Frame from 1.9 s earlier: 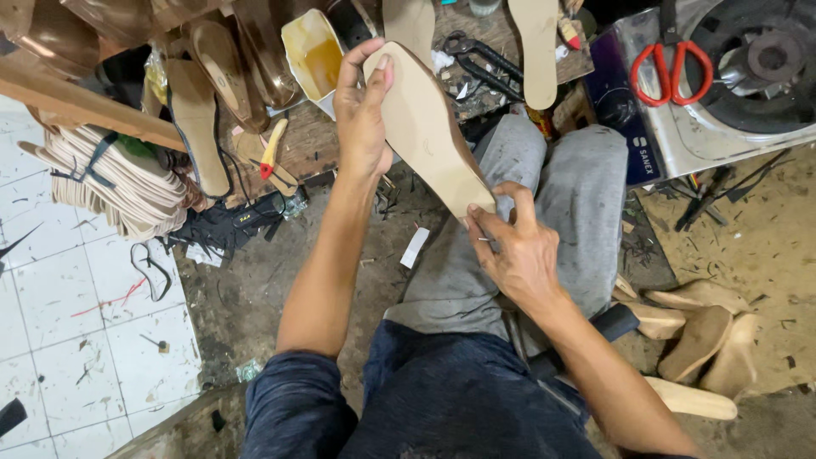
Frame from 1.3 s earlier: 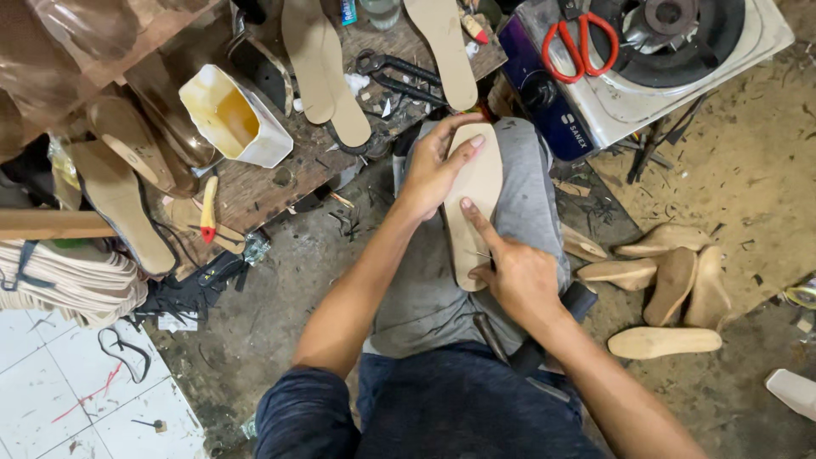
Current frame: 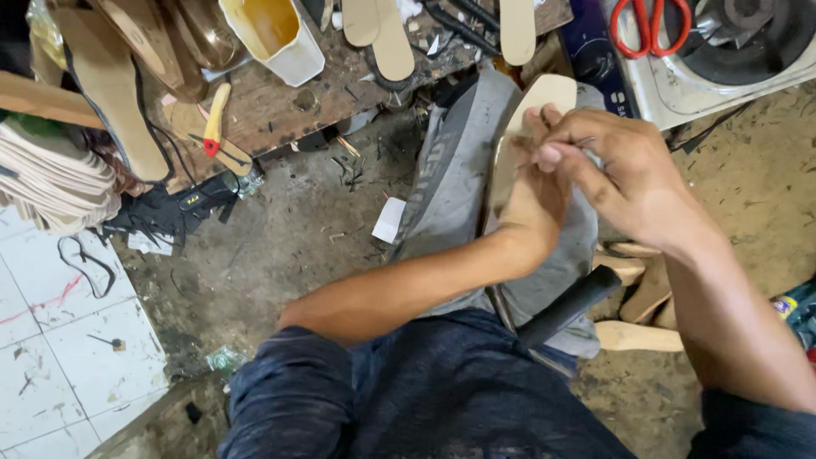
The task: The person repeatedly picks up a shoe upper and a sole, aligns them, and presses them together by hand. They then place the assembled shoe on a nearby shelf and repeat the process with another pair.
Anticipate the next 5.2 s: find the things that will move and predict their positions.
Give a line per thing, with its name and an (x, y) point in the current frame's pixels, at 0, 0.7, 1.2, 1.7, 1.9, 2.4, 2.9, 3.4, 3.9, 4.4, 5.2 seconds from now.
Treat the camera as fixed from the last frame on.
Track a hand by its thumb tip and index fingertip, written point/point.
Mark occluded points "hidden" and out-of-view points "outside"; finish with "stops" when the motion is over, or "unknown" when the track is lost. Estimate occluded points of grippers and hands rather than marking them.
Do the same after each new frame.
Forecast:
beige flat sole: (520, 153) (539, 138) (519, 181) (529, 138) (531, 134) (539, 122) (534, 145) (531, 155) (520, 160) (516, 173) (528, 167)
brown shoe upper on a last: (495, 179) (510, 153) (498, 186) (502, 164) (505, 156) (519, 126) (512, 118) hidden hidden hidden hidden
thin marking pen: (525, 148) hidden hidden hidden (586, 38) (634, 50) (648, 146) (555, 212) (530, 253) (509, 277) hidden
left hand: (546, 179)/(559, 130) (539, 238)/(579, 215) (506, 213)/(542, 173) (550, 183)/(560, 136) (552, 181)/(562, 136) (547, 166)/(562, 126) (540, 166)/(553, 130) (540, 164)/(551, 124) (524, 159)/(537, 125) (522, 162)/(540, 124) (506, 173)/(543, 123)
right hand: (556, 152)/(550, 155) (491, 230)/(487, 210) (502, 139)/(513, 128) (546, 66)/(558, 61) (562, 53)/(570, 56) (621, 48)/(615, 74) (625, 123)/(611, 140) (568, 221)/(562, 221) (528, 278)/(532, 270) (497, 300)/(505, 292) (488, 281)/(495, 273)

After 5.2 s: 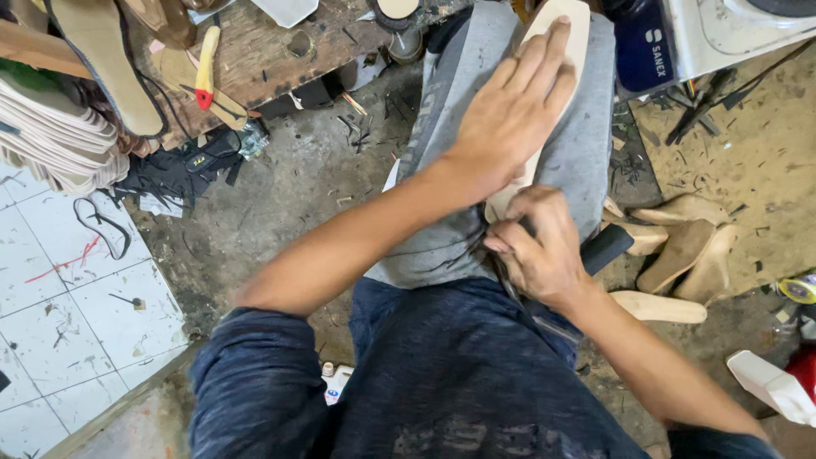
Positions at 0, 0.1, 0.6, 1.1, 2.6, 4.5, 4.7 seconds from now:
beige flat sole: (541, 112) (531, 119) (617, 118) (597, 128) (596, 128) (585, 120) (585, 120)
brown shoe upper on a last: hidden (483, 186) (540, 119) (461, 44) (458, 49) hidden hidden
left hand: (516, 119)/(560, 59) (555, 124)/(547, 37) (530, 85)/(542, 56) outside outside (465, 93)/(479, 79) (452, 85)/(463, 60)
right hand: (489, 235)/(497, 226) (529, 203)/(530, 205) (554, 183)/(629, 125) (622, 157)/(593, 169) (605, 166)/(591, 174) unknown

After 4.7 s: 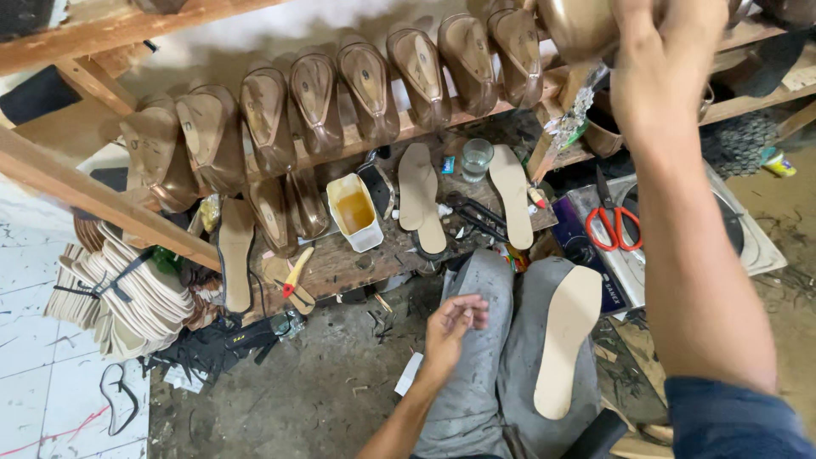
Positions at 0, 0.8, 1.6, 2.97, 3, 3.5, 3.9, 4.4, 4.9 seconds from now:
beige flat sole: (566, 339) (597, 348) (510, 312) (496, 294) (496, 293) (460, 262) (442, 267) stops
brown shoe upper on a last: (589, 23) (490, 277) (483, 253) (463, 259) (461, 259) (452, 291) (434, 289) (457, 258) (461, 260)
left hand: (471, 307)/(478, 292) (500, 276)/(481, 242) (506, 262)/(503, 230) (487, 247)/(486, 228) (485, 247)/(484, 229) (431, 219)/(425, 203) (402, 223)/(395, 208) stops
right hand: (654, 46)/(638, 32) (586, 342)/(600, 332) (531, 323)/(532, 322) (514, 313)/(529, 296) (514, 313)/(528, 296) (480, 334)/(497, 304) (479, 338)/(520, 301) (477, 336)/(523, 299) (475, 334)/(516, 302)

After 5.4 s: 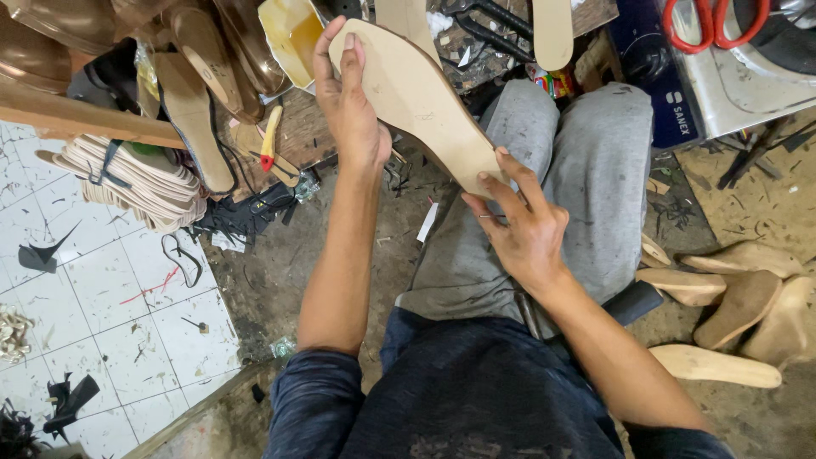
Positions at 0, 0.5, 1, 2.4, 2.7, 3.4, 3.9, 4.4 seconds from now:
beige flat sole: (418, 106) (424, 109) (429, 113) (547, 191) (554, 165) (570, 154) (572, 147) (557, 178)
brown shoe upper on a last: (446, 94) (452, 96) (454, 89) hidden hidden (542, 168) (526, 228) (532, 209)
thin marking pen: hidden hidden (497, 212) (541, 243) hidden hidden hidden hidden
left hand: (350, 48)/(343, 25) (354, 48)/(345, 25) (361, 44)/(353, 19) (525, 225)/(567, 153) (561, 197)/(578, 145) (601, 275)/(629, 238) (593, 263)/(627, 222) (597, 209)/(617, 162)
right hand: (470, 197)/(487, 179) (477, 199)/(491, 177) (487, 207)/(491, 190) (517, 266)/(561, 185) (615, 194)/(612, 175) (511, 248)/(512, 230) (540, 218)/(527, 206) (546, 138)/(548, 127)

